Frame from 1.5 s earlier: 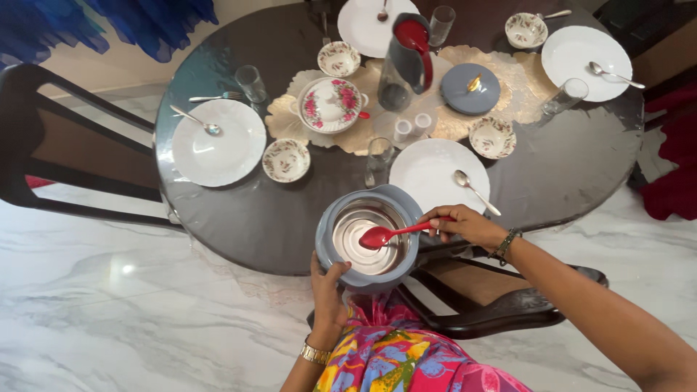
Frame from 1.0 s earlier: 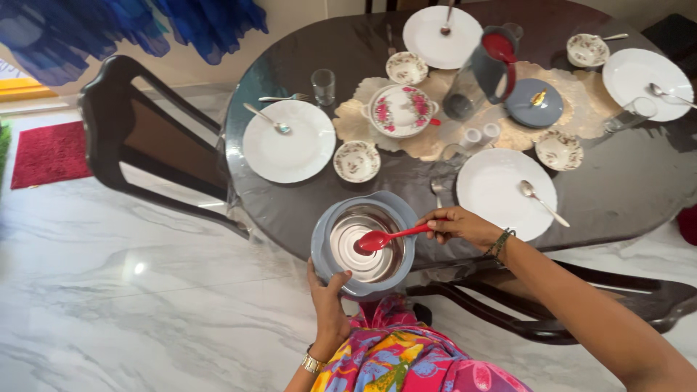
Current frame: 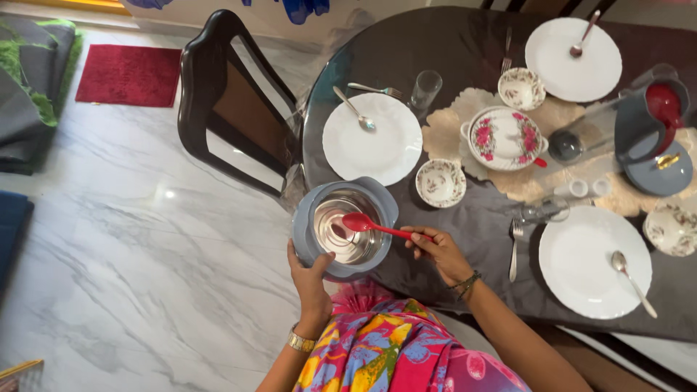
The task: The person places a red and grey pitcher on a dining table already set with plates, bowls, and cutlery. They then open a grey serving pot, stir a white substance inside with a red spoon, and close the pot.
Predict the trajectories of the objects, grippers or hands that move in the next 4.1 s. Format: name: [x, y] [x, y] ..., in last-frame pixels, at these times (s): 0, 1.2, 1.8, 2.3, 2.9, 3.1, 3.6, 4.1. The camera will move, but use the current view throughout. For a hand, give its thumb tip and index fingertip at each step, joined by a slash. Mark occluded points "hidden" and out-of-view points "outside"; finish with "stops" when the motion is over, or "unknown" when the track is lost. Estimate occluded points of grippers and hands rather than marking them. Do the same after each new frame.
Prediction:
grey serving pot with steel interior: [344, 229] [345, 201] [336, 200] [327, 196] stops
red serving spoon: [380, 228] [376, 196] [357, 222] [380, 185] [387, 170] [396, 170] [365, 195] [365, 202]
left hand: [329, 254]/[295, 237] [312, 205]/[305, 184] [304, 204]/[298, 181] [295, 199]/[293, 178] stops
right hand: [415, 236]/[404, 229] [399, 207]/[395, 202] [387, 228]/[380, 227] [410, 196]/[401, 192] [402, 187]/[400, 183] [405, 188]/[405, 183] [389, 207]/[386, 202] [385, 212]/[382, 208]

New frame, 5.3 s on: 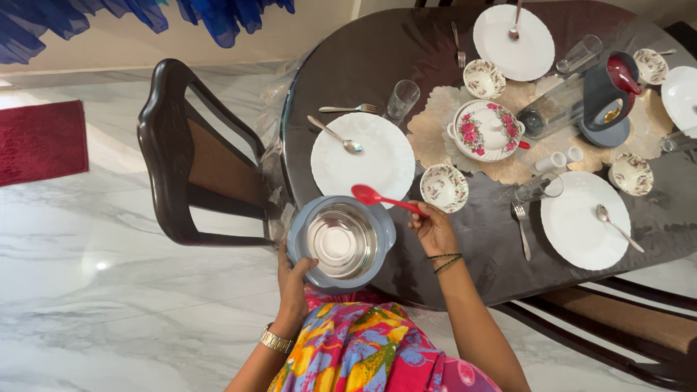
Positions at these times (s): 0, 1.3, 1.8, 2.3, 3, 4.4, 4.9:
grey serving pot with steel interior: [341, 242] [332, 240] [343, 251] [349, 300] [284, 326] [72, 236] [60, 157]
red serving spoon: [388, 200] [388, 196] [373, 244] [382, 295] [321, 320] [112, 226] [104, 153]
left hand: [312, 261]/[291, 235] [301, 260]/[285, 232] [310, 276]/[292, 247] [314, 333]/[295, 298] [242, 370]/[231, 329] [6, 274]/[17, 243] outside/[7, 153]
right hand: [423, 205]/[411, 203] [421, 215]/[412, 209] [410, 251]/[400, 247] [418, 298]/[407, 295] [348, 316]/[343, 310] [130, 216]/[148, 199] [122, 143]/[142, 131]

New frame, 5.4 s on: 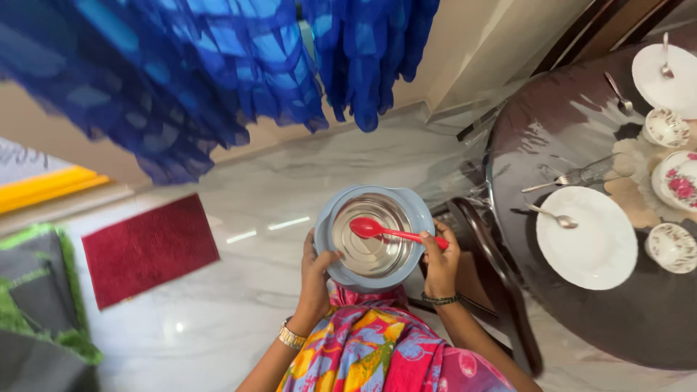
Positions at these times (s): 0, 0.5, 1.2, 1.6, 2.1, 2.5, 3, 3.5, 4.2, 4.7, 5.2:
grey serving pot with steel interior: [372, 237] [370, 173] [430, 117] [458, 86] [479, 61] [521, 47] [579, 45] [614, 44] [633, 52] [621, 59] [613, 62]
red serving spoon: [395, 233] [393, 176] [446, 139] [463, 111] [480, 81] [519, 71] [581, 69] [594, 84] [611, 105] [596, 102] [663, 103]
left hand: [332, 253]/[318, 226] [328, 170]/[324, 152] [396, 88]/[405, 85] [435, 51]/[446, 52] [460, 25]/[465, 32] [504, 9]/[511, 16] [560, 14]/[557, 16] [598, 20]/[597, 20] [623, 31]/[622, 32] [611, 37]/[605, 39] [607, 38]/[597, 42]
right hand: [424, 234]/[430, 223] [420, 183]/[424, 178] [466, 150]/[477, 149] [480, 124]/[494, 129] [497, 92]/[508, 102] [537, 81]/[547, 91] [598, 78]/[601, 90] [594, 92]/[591, 100] [613, 116]/[609, 120] [613, 118]/[606, 118] [659, 116]/[653, 118]

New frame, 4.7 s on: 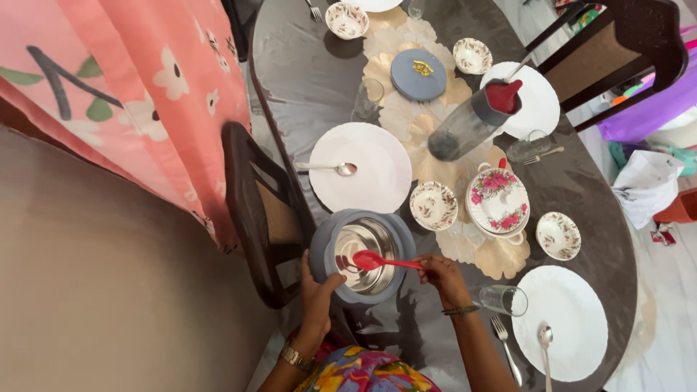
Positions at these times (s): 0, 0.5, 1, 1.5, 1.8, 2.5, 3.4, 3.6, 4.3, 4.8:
red serving spoon: [391, 262] [392, 184] [384, 192] [391, 187] [400, 218] [387, 259] [396, 202] [393, 194] [384, 194] [390, 194]
right hand: [426, 260]/[418, 260] [419, 204]/[410, 200] [403, 208]/[399, 203] [410, 207]/[408, 199] [433, 229]/[422, 227] [421, 256]/[413, 256] [426, 216]/[417, 214] [421, 210]/[413, 207] [406, 206]/[401, 201] [408, 210]/[405, 203]

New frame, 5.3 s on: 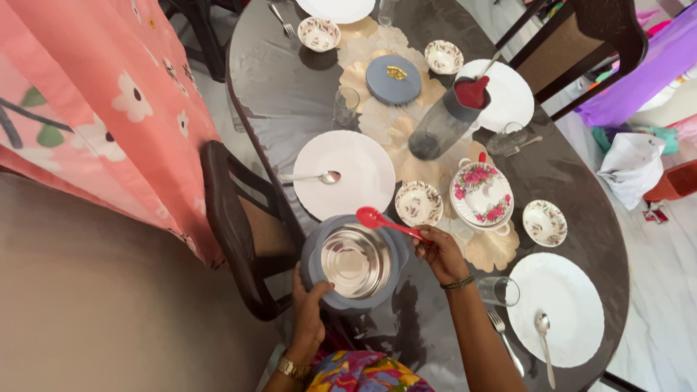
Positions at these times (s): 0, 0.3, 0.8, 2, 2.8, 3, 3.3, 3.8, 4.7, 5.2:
grey serving pot with steel interior: [354, 261] [358, 264] [366, 273] [399, 375] outside outside outside outside outside outside
red serving spoon: [390, 225] [386, 257] [391, 282] [420, 383] outside outside outside outside outside outside
left hand: [328, 285]/[307, 262] [330, 288]/[309, 261] [336, 302]/[315, 270] outside/[335, 378] outside outside outside outside outside outside
right hand: [426, 232]/[416, 232] [421, 256]/[411, 254] [421, 287]/[418, 277] [451, 344]/[449, 342] outside outside outside outside outside outside

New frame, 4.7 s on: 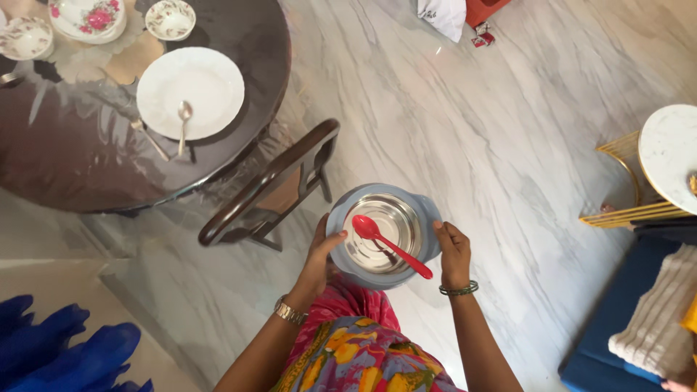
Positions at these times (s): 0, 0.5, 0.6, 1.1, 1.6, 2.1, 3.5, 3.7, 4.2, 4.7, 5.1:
grey serving pot with steel interior: [383, 235] [415, 159] [420, 143] [443, 65] outside outside outside outside outside outside outside
red serving spoon: [390, 245] [423, 166] [428, 150] [452, 70] outside outside outside outside outside outside outside
left hand: [340, 235]/[331, 216] [379, 159]/[367, 149] [386, 144]/[368, 137] [413, 71]/[388, 81] outside/[348, 11] outside outside outside outside outside outside
right hand: [438, 223]/[440, 243] [465, 142]/[470, 161] [468, 124]/[472, 141] [484, 37]/[487, 54] outside outside outside outside outside outside outside

